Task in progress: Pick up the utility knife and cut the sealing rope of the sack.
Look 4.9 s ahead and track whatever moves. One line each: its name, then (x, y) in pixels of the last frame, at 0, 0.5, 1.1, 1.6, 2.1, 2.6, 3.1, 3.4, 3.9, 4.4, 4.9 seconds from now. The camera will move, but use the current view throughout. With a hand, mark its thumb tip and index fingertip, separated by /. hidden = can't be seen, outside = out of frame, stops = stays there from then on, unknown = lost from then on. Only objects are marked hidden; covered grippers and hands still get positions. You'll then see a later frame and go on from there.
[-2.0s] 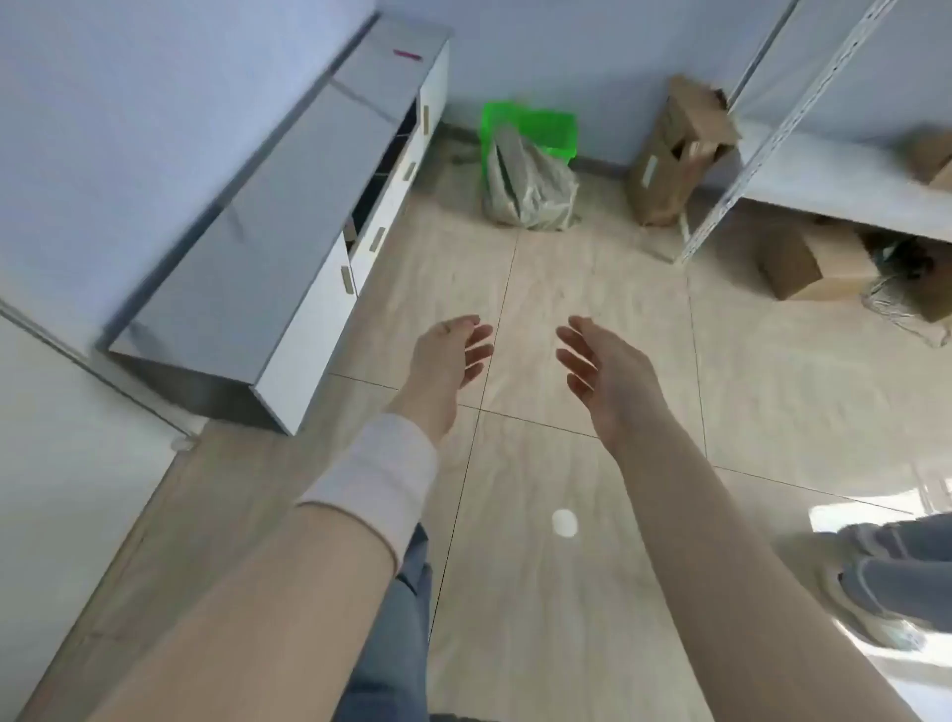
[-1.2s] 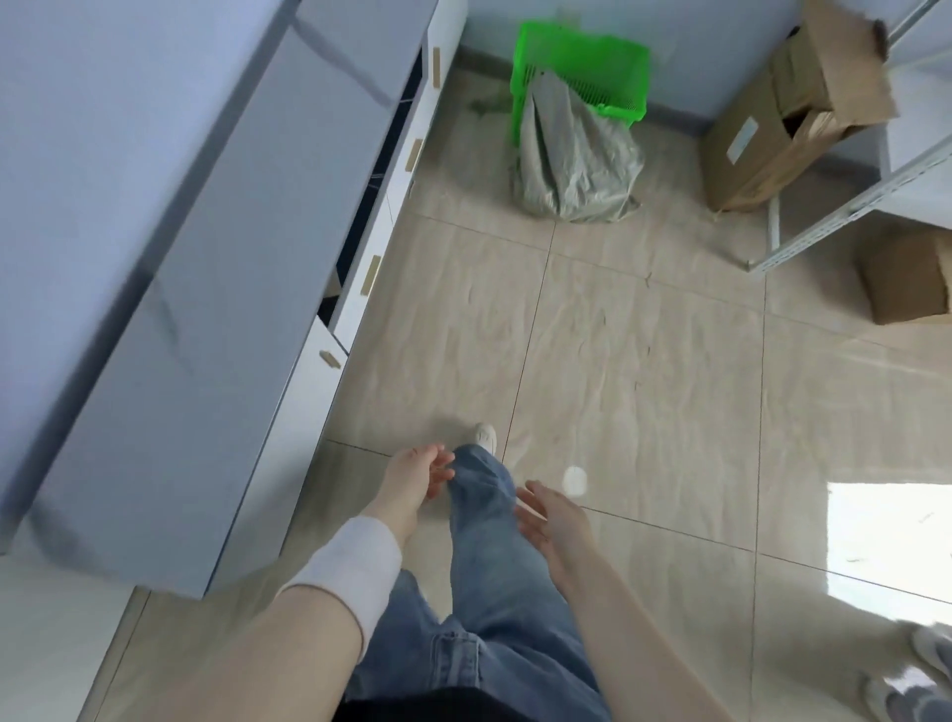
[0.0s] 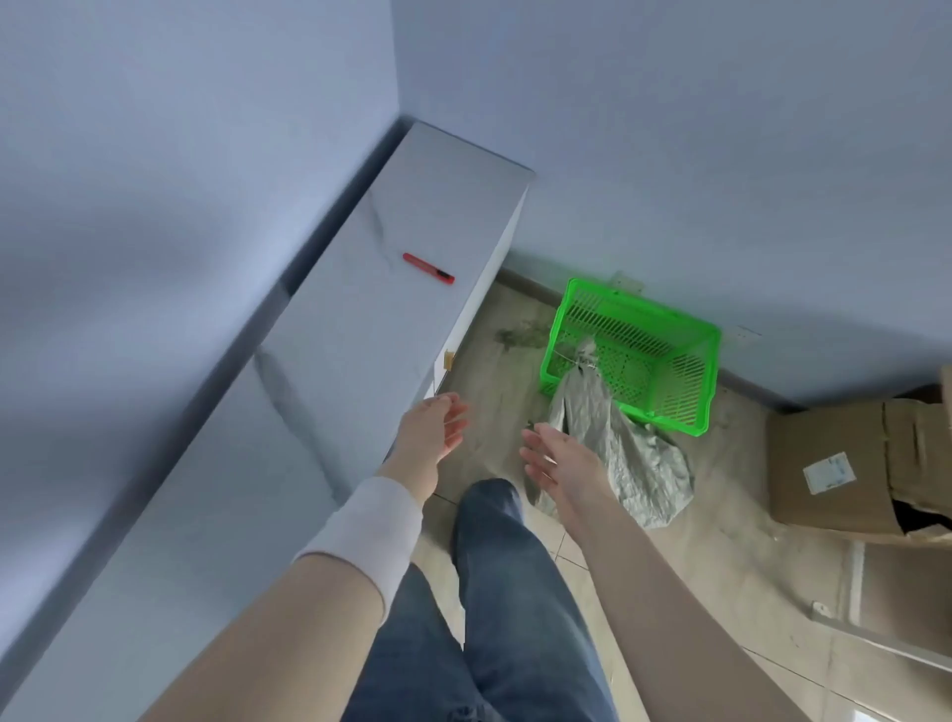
red utility knife: (428, 268) (428, 268) (427, 262) (507, 266) (693, 380) (680, 396) (636, 374) (686, 364) (735, 399) (704, 414) (703, 413)
gray-green woven sack: (622, 451) (622, 451) (622, 451) (622, 451) (622, 451) (622, 451) (594, 455) (631, 434) (645, 453) (649, 439) (649, 437)
left hand: (447, 406)/(460, 397) (448, 298)/(459, 297) (406, 277)/(412, 272) (473, 275)/(477, 275) (670, 379)/(684, 380) (674, 397)/(677, 403) (599, 377)/(582, 377) (654, 386)/(655, 385) (673, 407)/(673, 415) (678, 402)/(681, 405) (675, 403)/(681, 406)
right hand: (538, 429)/(531, 429) (524, 290)/(521, 296) (437, 268)/(444, 265) (504, 280)/(503, 280) (688, 399)/(686, 400) (677, 408)/(673, 416) (621, 376)/(621, 380) (662, 365)/(673, 371) (732, 408)/(723, 401) (709, 425)/(702, 423) (710, 424)/(703, 422)

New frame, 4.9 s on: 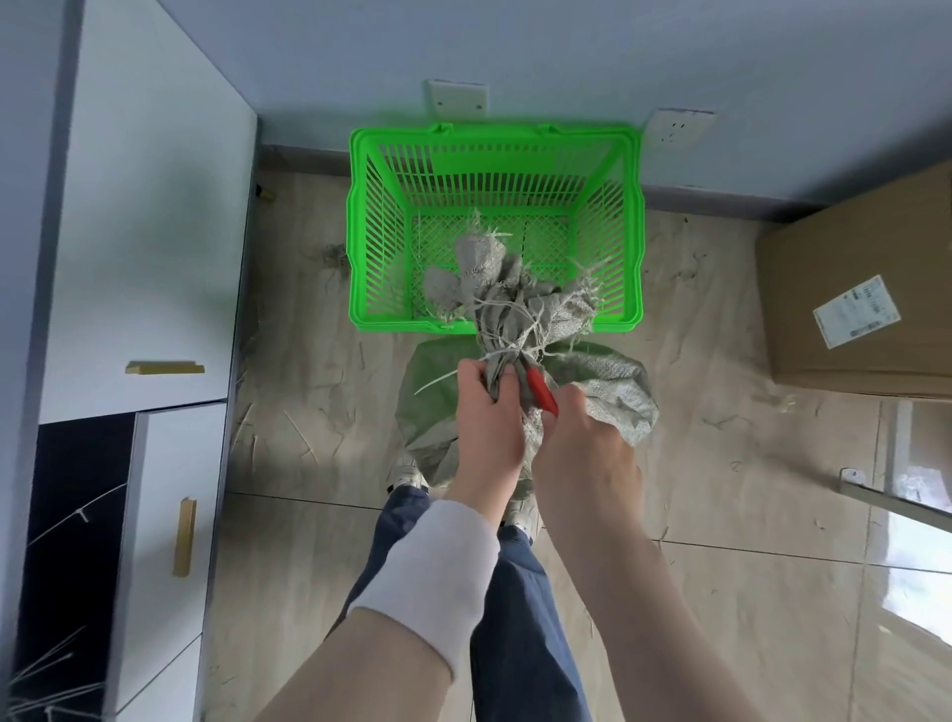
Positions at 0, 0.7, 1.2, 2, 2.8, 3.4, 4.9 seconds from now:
red utility knife: (541, 390) (536, 381) (532, 363) (545, 333) (553, 331) (556, 319) (576, 395)
gray-green woven sack: (524, 390) (521, 383) (507, 373) (520, 406) (524, 396) (535, 407) (516, 400)
left hand: (502, 362)/(505, 376) (510, 354)/(451, 321) (515, 367)/(525, 272) (527, 334)/(527, 332) (535, 317)/(541, 312) (540, 329)/(550, 332) (464, 379)/(439, 396)
right hand: (563, 406)/(556, 395) (543, 395)/(547, 391) (543, 378)/(543, 362) (553, 343)/(554, 337) (568, 336)/(569, 323) (572, 327)/(576, 318) (528, 417)/(541, 407)

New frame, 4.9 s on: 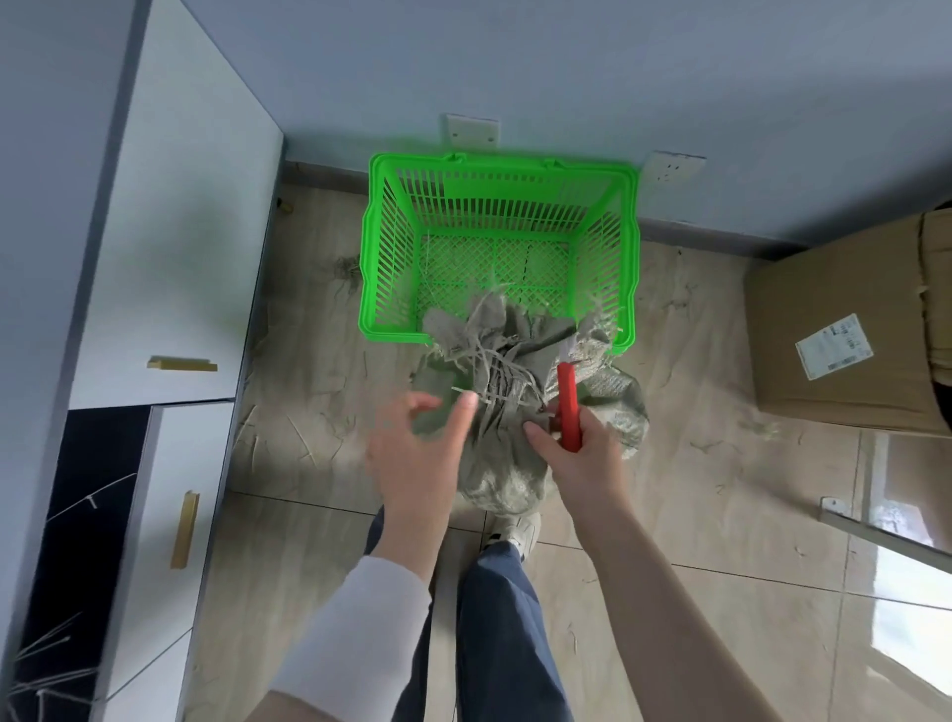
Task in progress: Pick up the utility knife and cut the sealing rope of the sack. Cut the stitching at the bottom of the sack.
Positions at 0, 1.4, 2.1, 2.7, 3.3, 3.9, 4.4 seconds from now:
red utility knife: (568, 406) (792, 676) outside (655, 606) (509, 581) (546, 543) outside
gray-green woven sack: (513, 409) (464, 515) outside outside outside (432, 721) outside
left hand: (468, 386)/(444, 401) (334, 451)/(338, 420) outside (464, 710)/(478, 717) (343, 661)/(357, 610) (278, 600)/(272, 598) (225, 606)/(278, 578)
right hand: (523, 424)/(536, 416) (696, 645)/(686, 713) outside (557, 616)/(647, 714) (436, 633)/(447, 602) (504, 596)/(503, 557) outside

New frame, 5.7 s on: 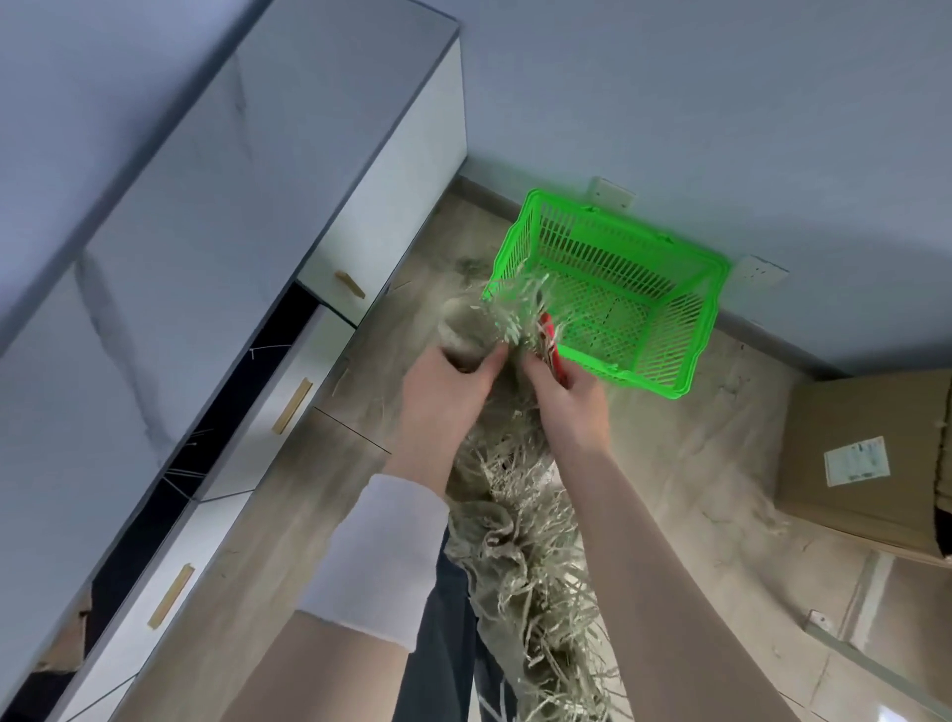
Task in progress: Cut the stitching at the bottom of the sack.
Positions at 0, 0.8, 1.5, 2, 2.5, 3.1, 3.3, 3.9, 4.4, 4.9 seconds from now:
red utility knife: (552, 347) (583, 324) (557, 331) (575, 340) (522, 364) (535, 417) (535, 417) (537, 409) (545, 373) (563, 362)
gray-green woven sack: (513, 499) (512, 469) (515, 484) (517, 496) (513, 506) (511, 501) (511, 503) (509, 499) (520, 506) (510, 508)
left hand: (500, 340)/(476, 344) (467, 326)/(467, 327) (500, 410)/(457, 340) (486, 379)/(484, 380) (499, 375)/(500, 376) (498, 369)/(497, 373) (498, 369)/(499, 374) (503, 377)/(504, 376) (502, 370)/(502, 369) (514, 403)/(516, 391)
right hand: (519, 351)/(523, 381) (549, 312)/(551, 345) (525, 346)/(527, 357) (541, 355)/(547, 364) (511, 375)/(492, 364) (539, 428)/(537, 421) (543, 429)/(539, 423) (544, 424)/(541, 416) (552, 378)/(561, 388) (534, 373)/(542, 386)

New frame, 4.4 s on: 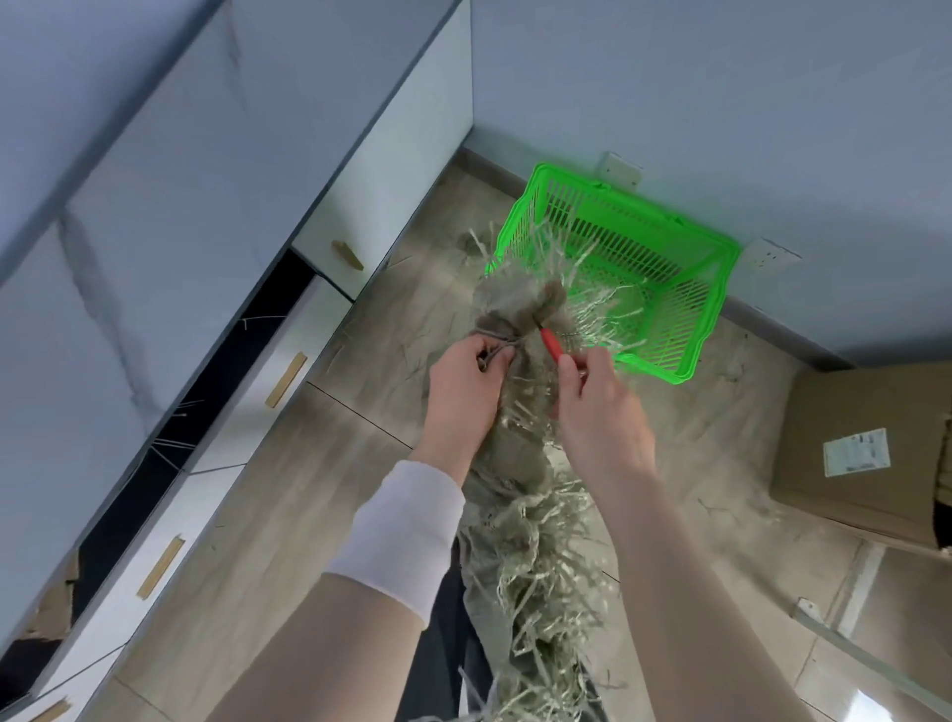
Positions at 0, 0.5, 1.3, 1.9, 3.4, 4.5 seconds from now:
red utility knife: (553, 345) (571, 336) (552, 373) (539, 410) (582, 371) (520, 411)
gray-green woven sack: (521, 484) (511, 486) (509, 497) (503, 495) (512, 498) (483, 492)
left hand: (506, 342)/(507, 342) (519, 378)/(520, 366) (515, 357)/(509, 366) (505, 364)/(501, 354) (521, 369)/(517, 378) (488, 349)/(476, 359)
right hand: (561, 351)/(568, 362) (540, 346)/(547, 361) (556, 390)/(553, 370) (553, 437)/(547, 414) (530, 368)/(555, 386) (531, 423)/(527, 408)

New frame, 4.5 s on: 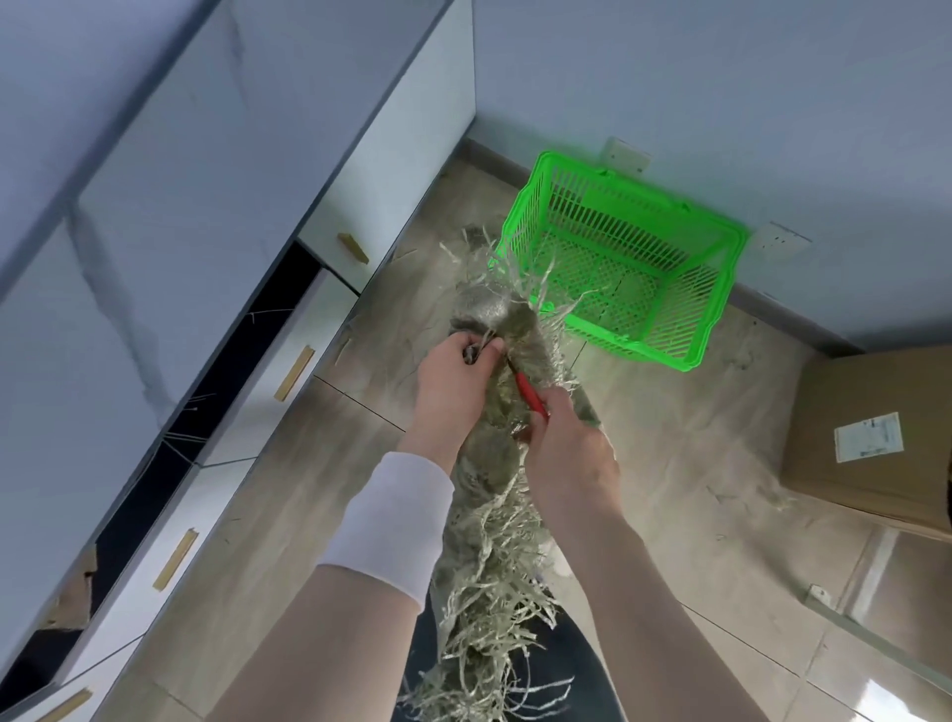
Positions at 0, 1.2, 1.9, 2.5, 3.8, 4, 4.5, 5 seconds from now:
red utility knife: (530, 395) (542, 360) (572, 324) (662, 275) (652, 378) (581, 393) (607, 362) (712, 374)
gray-green woven sack: (494, 476) (518, 463) (545, 450) (550, 442) (539, 436) (530, 442) (537, 443) (537, 431)
left hand: (497, 334)/(484, 345) (513, 321)/(517, 313) (545, 311)/(553, 318) (548, 328)/(547, 321) (523, 389)/(521, 399) (527, 399)/(535, 399) (543, 390)/(522, 386) (508, 369)/(510, 386)
right hand: (541, 406)/(537, 392) (545, 379)/(527, 360) (579, 335)/(573, 311) (605, 284)/(631, 290) (579, 360)/(617, 377) (544, 393)/(552, 423) (578, 379)/(577, 388) (688, 387)/(686, 364)

